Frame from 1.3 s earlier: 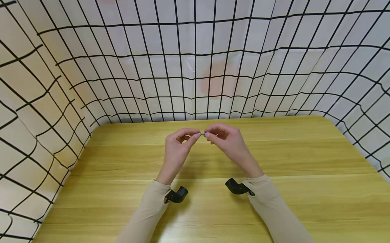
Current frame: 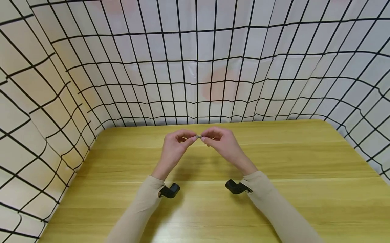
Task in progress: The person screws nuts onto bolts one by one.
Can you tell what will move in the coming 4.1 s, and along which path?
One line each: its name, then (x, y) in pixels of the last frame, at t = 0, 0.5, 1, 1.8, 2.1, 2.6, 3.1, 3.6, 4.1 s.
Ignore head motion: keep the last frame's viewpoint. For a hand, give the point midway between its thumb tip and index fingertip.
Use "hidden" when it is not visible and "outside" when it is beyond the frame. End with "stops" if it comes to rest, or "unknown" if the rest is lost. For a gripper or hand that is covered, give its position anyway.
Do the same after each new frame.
small metal bolt with nut: (199, 136) (197, 137) (196, 140) (195, 143) (196, 145) (196, 146) (196, 148) stops
left hand: (204, 136) (202, 136) (201, 140) (200, 143) (201, 145) (201, 146) (202, 147) stops
right hand: (209, 137) (206, 138) (206, 140) (205, 143) (205, 144) (206, 146) stops

